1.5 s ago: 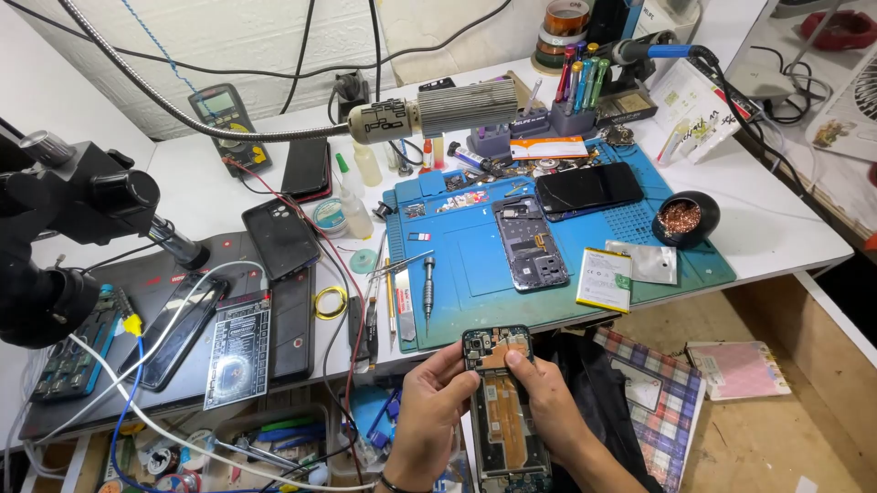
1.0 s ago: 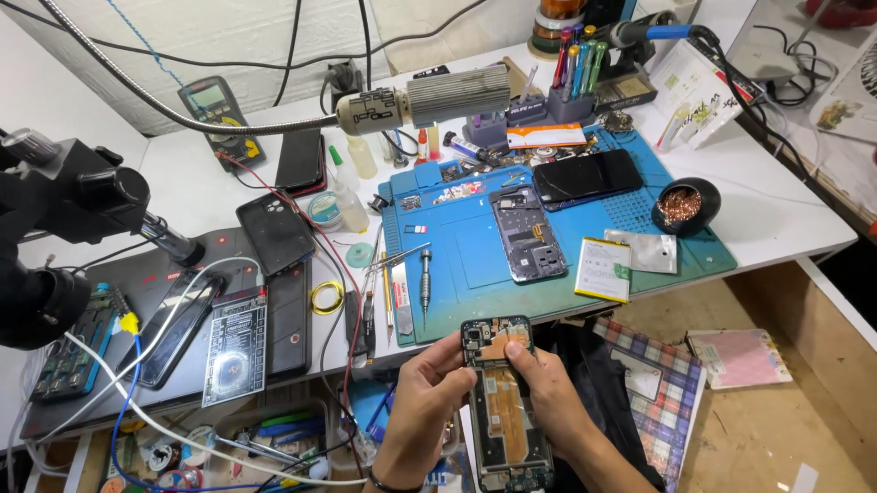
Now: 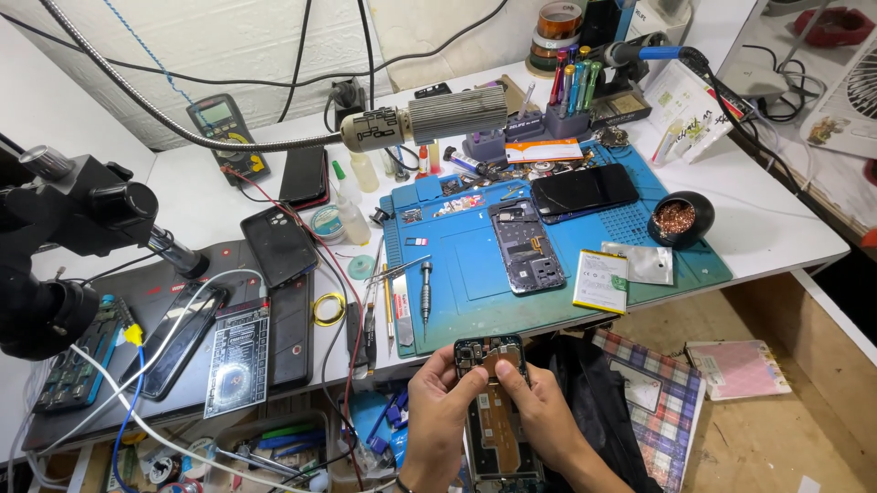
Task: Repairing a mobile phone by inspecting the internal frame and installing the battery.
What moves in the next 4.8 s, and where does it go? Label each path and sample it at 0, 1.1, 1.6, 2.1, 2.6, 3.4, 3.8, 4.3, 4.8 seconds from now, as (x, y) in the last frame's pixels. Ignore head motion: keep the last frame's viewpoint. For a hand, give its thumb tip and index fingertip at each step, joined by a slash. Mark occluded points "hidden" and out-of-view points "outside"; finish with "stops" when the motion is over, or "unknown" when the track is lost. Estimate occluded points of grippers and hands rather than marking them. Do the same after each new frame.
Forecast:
left hand: (487, 367)/(484, 347) (464, 391)/(483, 349) (464, 392)/(478, 342) (475, 365)/(462, 321) (497, 365)/(505, 354) (472, 381)/(482, 351) (471, 373)/(484, 356) (480, 380)/(492, 360) (483, 377)/(489, 361)
right hand: (499, 362)/(478, 374) (504, 358)/(481, 380) (499, 364)/(473, 369) (481, 380)/(477, 400) (489, 374)/(496, 400) (507, 362)/(482, 367) (505, 365)/(481, 368) (509, 360)/(484, 363) (504, 365)/(484, 372)

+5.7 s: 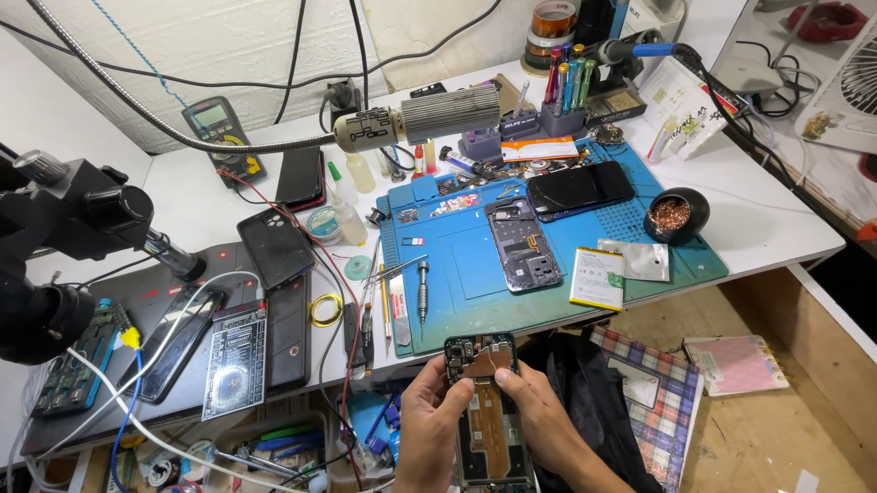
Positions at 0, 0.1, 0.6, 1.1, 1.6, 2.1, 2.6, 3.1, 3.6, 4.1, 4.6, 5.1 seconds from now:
left hand: (471, 376)/(477, 357) (471, 378)/(477, 356) (471, 383)/(479, 359) (472, 382)/(478, 357) (474, 375)/(477, 356) (475, 376)/(483, 355) (476, 372)/(460, 340) (482, 395)/(481, 369) (487, 385)/(489, 368) (480, 381)/(480, 381) (451, 389)/(450, 363) (471, 390)/(471, 375)
right hand: (498, 367)/(470, 368) (499, 367)/(471, 369) (500, 369)/(476, 373) (500, 373)/(475, 372) (501, 367)/(475, 369) (501, 369)/(477, 370) (504, 363)/(478, 362) (497, 381)/(476, 366) (495, 398)/(484, 384) (489, 396)/(464, 365) (489, 391)/(470, 356) (486, 377)/(472, 345)

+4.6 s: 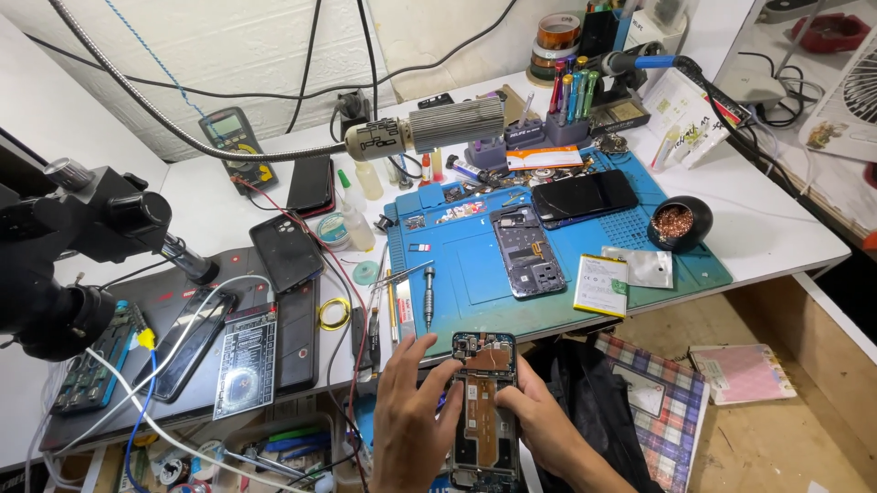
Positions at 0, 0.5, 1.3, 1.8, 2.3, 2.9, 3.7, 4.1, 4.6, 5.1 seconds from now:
left hand: (457, 388)/(456, 362) (476, 389)/(476, 375) (475, 387)/(475, 379) (474, 380)/(473, 369) (471, 387)/(471, 378) (482, 391)/(480, 383) (484, 373)/(465, 342) stops
right hand: (494, 391)/(476, 357) (491, 377)/(477, 346) (491, 372)/(478, 343) (493, 370)/(479, 341) (489, 374)/(478, 347) (491, 366)/(479, 344) (488, 371)/(490, 342) (489, 373)/(496, 340) (488, 373)/(478, 352) (487, 371)/(477, 353)

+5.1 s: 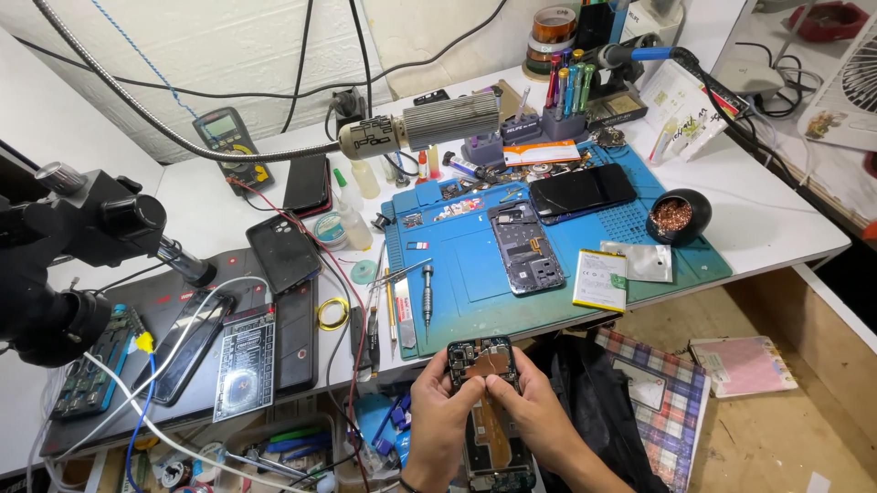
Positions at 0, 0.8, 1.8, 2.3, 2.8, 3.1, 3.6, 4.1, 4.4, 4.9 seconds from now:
opened phone chassis with copper foil: (489, 416) (485, 412) (480, 398) (476, 406) (475, 415) (476, 418) (481, 395) (509, 363) stops
left hand: (483, 373)/(468, 340) (474, 396)/(474, 375) (481, 399)/(476, 362) (486, 381)/(485, 381) (495, 384)/(490, 385) (498, 360)/(495, 366) (427, 359)/(416, 326) (466, 394)/(488, 383) (462, 392)/(481, 371) (455, 391)/(486, 389)
right hand: (485, 371)/(475, 352) (489, 391)/(476, 351) (500, 390)/(495, 330) (499, 400)/(484, 337) (505, 385)/(498, 345) (498, 396)/(474, 343) (512, 360)/(489, 331) (534, 342)/(524, 307) (526, 371)/(518, 312) (527, 374)/(504, 318)

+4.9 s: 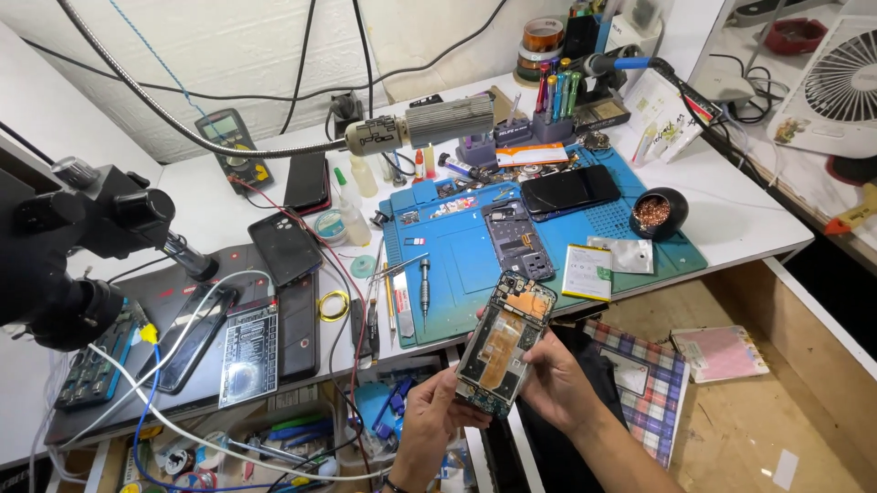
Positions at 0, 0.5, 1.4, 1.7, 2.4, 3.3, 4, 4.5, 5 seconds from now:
opened phone chassis with copper foil: (506, 344) (507, 341) (500, 344) (501, 351) (483, 335) (476, 337) (494, 352) (500, 343) (512, 336)
white phone battery with yellow edges: (586, 273) (586, 273) (586, 273) (586, 273) (586, 273) (600, 271) (381, 350) (400, 343) (494, 343)
left hand: (454, 371)/(483, 372) (476, 396)/(487, 376) (474, 392)/(479, 380) (475, 398)/(474, 387) (632, 303)/(645, 250) (596, 292)/(634, 200) (379, 378)/(363, 304) (382, 337)/(407, 341) (495, 358)/(487, 335)
right hand: (521, 354)/(500, 305) (524, 349)/(508, 297) (505, 352)/(499, 300) (507, 355)/(502, 302) (504, 419)/(493, 367) (503, 399)/(497, 358) (504, 364)/(498, 311) (511, 352)/(503, 305) (515, 355)/(513, 322)

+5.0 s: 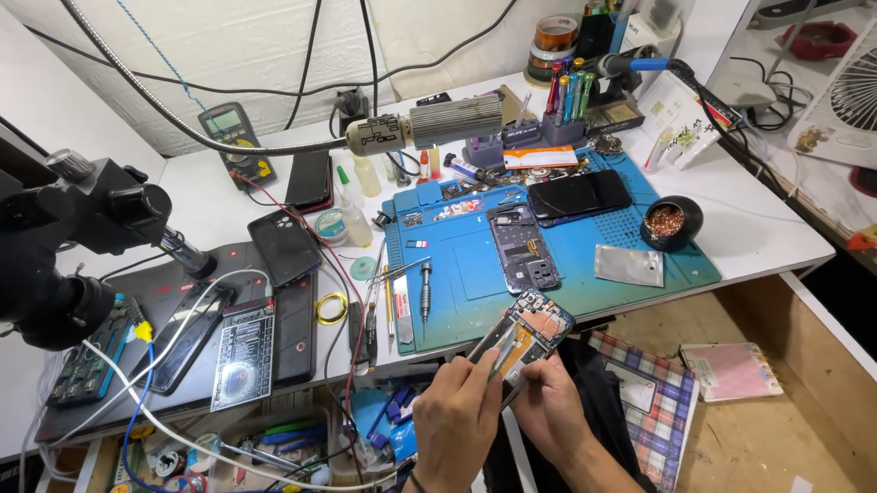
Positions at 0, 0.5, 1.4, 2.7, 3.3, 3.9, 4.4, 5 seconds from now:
opened phone chassis with copper foil: (518, 348) (511, 351) (507, 352) (496, 367) (481, 380) (486, 365) (489, 370) (479, 362)
white phone battery with yellow edges: (499, 356) (500, 351) (499, 360) (490, 376) (478, 389) (486, 374) (489, 380) (479, 370)
left hand: (500, 373)/(492, 348) (499, 370)/(494, 344) (510, 390)/(496, 342) (487, 391)/(485, 352) (478, 389)/(473, 348) (482, 377)/(477, 352) (482, 381)/(482, 364) (462, 373)/(460, 346)
right hand: (521, 367)/(519, 333) (514, 371)/(511, 338) (518, 377)/(512, 337) (512, 393)/(495, 324) (506, 397)/(486, 343) (495, 359)/(486, 336) (497, 358)/(488, 339) (495, 365)/(482, 355)

